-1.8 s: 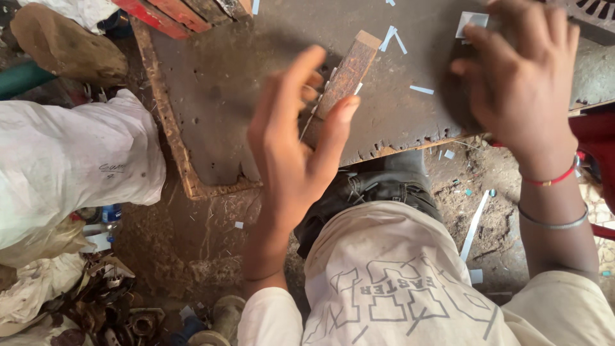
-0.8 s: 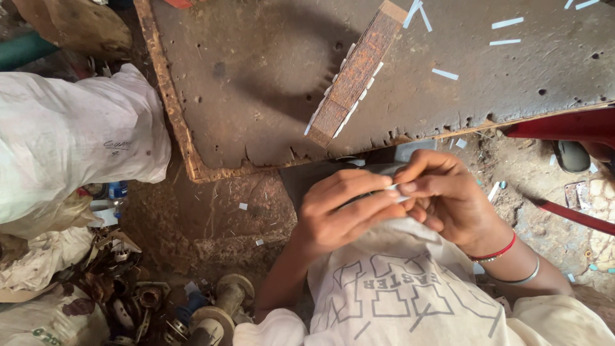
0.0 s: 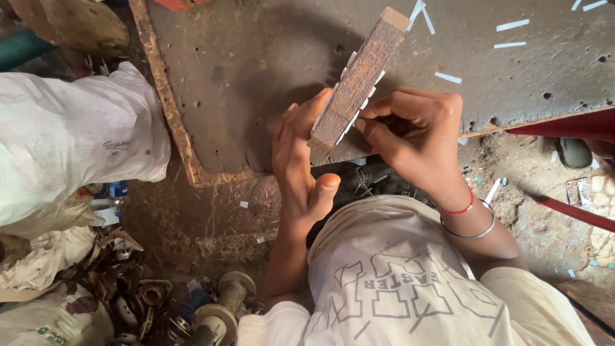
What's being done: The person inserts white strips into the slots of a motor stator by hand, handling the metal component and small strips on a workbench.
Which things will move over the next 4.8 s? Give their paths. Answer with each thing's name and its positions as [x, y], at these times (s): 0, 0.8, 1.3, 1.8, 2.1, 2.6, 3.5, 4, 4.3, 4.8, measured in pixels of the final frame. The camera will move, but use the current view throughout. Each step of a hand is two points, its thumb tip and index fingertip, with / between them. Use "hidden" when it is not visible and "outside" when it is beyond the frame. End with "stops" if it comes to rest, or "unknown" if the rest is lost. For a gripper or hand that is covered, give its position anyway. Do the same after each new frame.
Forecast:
white insulation paper piece: hidden hidden hidden hidden outside [370, 172] [377, 138] [366, 104] [368, 106] hidden
left hand: [331, 179]/[318, 97] [341, 173]/[316, 97] [351, 119]/[314, 100] [326, 148]/[286, 138] [304, 182]/[291, 179] [364, 177]/[356, 163] [351, 182]/[340, 168] [341, 165]/[311, 87] [364, 164]/[317, 88] [366, 132]/[316, 93]
right hand: [366, 119]/[367, 113] [359, 111]/[381, 110] [396, 108]/[403, 109] unknown

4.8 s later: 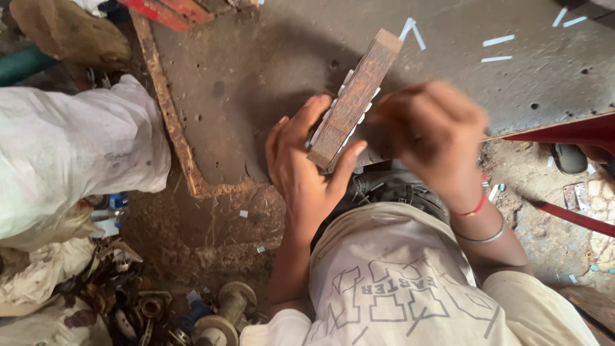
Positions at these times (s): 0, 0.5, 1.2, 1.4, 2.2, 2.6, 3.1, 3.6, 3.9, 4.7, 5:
rusty metal motor stator: [356, 98] [353, 92] [353, 92] [353, 92] [353, 92] [356, 89] [352, 93] [345, 88] [351, 91] stops
white insulation paper piece: hidden [443, 82] [389, 169] [390, 177] [362, 114] [363, 111] [362, 107] hidden hidden hidden hidden
white insulation paper piece: hidden hidden hidden hidden hidden hidden hidden hidden [434, 77] [410, 119] [414, 124]
left hand: [361, 142]/[313, 105] [340, 149]/[296, 131] [377, 175]/[374, 164] [381, 181]/[381, 171] [325, 180]/[296, 102] [363, 168]/[319, 87] [368, 147]/[312, 89] [351, 124]/[304, 84] [356, 122]/[315, 87] [356, 130]/[312, 83] [320, 172]/[277, 153]
right hand: [395, 108]/[396, 102] [432, 126]/[444, 95] [397, 168]/[403, 148] [408, 175]/[405, 169] [370, 116]/[373, 114] [367, 123]/[372, 113] [366, 109]/[382, 110] [467, 34]/[453, 25] [426, 106]/[434, 96] [366, 145]/[374, 103] [408, 153]/[416, 128]

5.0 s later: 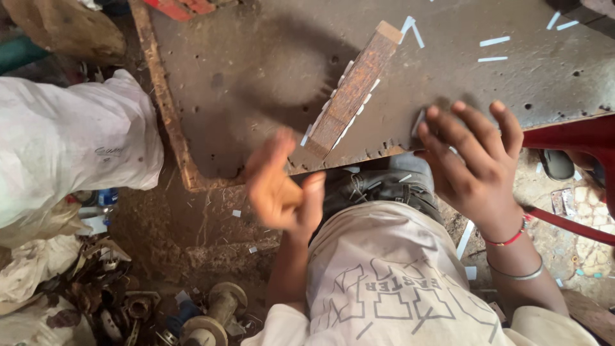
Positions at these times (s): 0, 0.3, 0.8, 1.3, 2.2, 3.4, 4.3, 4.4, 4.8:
rusty metal motor stator: [353, 90] [353, 90] [353, 90] [353, 90] [366, 83] [355, 89] [340, 106] [348, 103] [340, 107]
white insulation paper piece: [419, 124] [383, 180] [396, 179] [382, 136] [376, 98] [368, 101] hidden hidden hidden
left hand: [324, 169]/[282, 149] [372, 185]/[367, 176] [386, 196]/[386, 184] [344, 186]/[338, 171] [346, 68]/[361, 59] [329, 84]/[340, 74] [319, 98]/[331, 114] [335, 84]/[339, 110] [284, 139]/[274, 128]
right hand: [412, 153]/[421, 129] [403, 177]/[392, 170] [410, 182]/[407, 177] [388, 149]/[396, 137] [374, 105]/[383, 102] [374, 103]/[397, 109] [484, 39]/[489, 21] [473, 17]/[478, 6] [406, 153]/[415, 143]

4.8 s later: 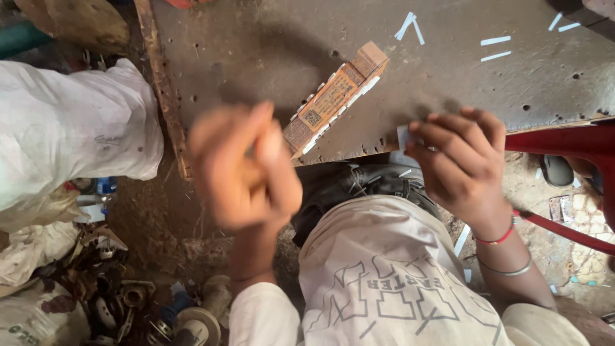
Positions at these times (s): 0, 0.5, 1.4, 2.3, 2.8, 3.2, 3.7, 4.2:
rusty metal motor stator: [333, 100] [333, 100] [353, 93] [336, 95] [340, 98] [345, 91] [351, 102] [351, 102]
white insulation paper piece: [406, 136] [381, 187] [367, 117] [352, 122] [368, 116] hidden hidden hidden
white insulation paper piece: hidden hidden hidden hidden hidden hidden [473, 26] [476, 58]
left hand: [282, 133]/[273, 121] [367, 190]/[373, 175] [299, 160]/[319, 70] [288, 160]/[310, 68] [289, 162]/[313, 71] [297, 159]/[309, 74] [279, 157]/[287, 77] [295, 201]/[294, 188]
right hand: [406, 152]/[414, 142] [394, 188]/[393, 180] [374, 124]/[383, 113] [357, 121]/[361, 119] [372, 108]/[386, 113] outside [486, 40]/[491, 19] [471, 62]/[494, 44]

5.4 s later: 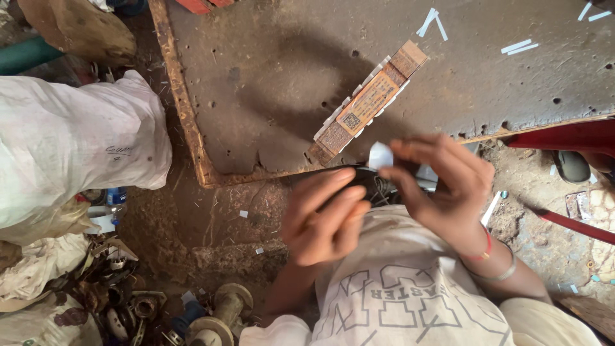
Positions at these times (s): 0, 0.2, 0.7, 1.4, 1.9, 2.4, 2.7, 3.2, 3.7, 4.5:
rusty metal motor stator: [368, 103] [368, 103] [361, 90] [365, 92] [361, 100] [359, 100] [366, 105] stops
white insulation paper piece: [381, 157] [372, 128] [364, 120] [374, 116] hidden hidden hidden hidden hidden hidden
white insulation paper piece: hidden hidden hidden hidden hidden hidden [447, 101] [391, 183] [382, 195] [381, 118]
left hand: [357, 202]/[349, 187] [304, 192]/[296, 136] [318, 166]/[319, 88] [345, 167]/[325, 89] [360, 163]/[321, 94] [361, 153]/[320, 102] [304, 179]/[280, 151] [378, 187]/[380, 173] [386, 198]/[374, 193] [270, 147]/[338, 74]
right hand: [382, 169]/[395, 149] [379, 135]/[385, 124] [378, 121]/[380, 119] [375, 112]/[397, 119] [424, 103]/[430, 112] [518, 23]/[510, 17] [432, 141]/[449, 115] [405, 187]/[404, 180] [397, 209]/[390, 190] [398, 116]/[391, 113]

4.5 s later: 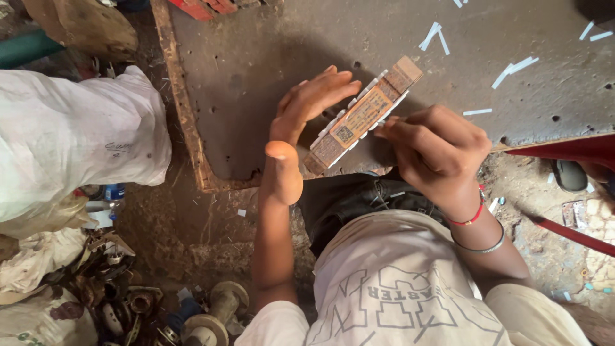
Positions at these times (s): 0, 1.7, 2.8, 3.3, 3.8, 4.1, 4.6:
white insulation paper piece: hidden hidden hidden hidden hidden outside [408, 43]
left hand: [270, 153]/[338, 81] [277, 162]/[340, 88] [387, 207]/[391, 192] [280, 201]/[279, 179] [276, 146]/[265, 101] [276, 140]/[267, 100] [292, 130]/[284, 93]
right hand: [397, 123]/[390, 120] [539, 28]/[527, 25] [418, 159]/[432, 124] [460, 138]/[472, 95] outside outside [432, 68]/[417, 45]

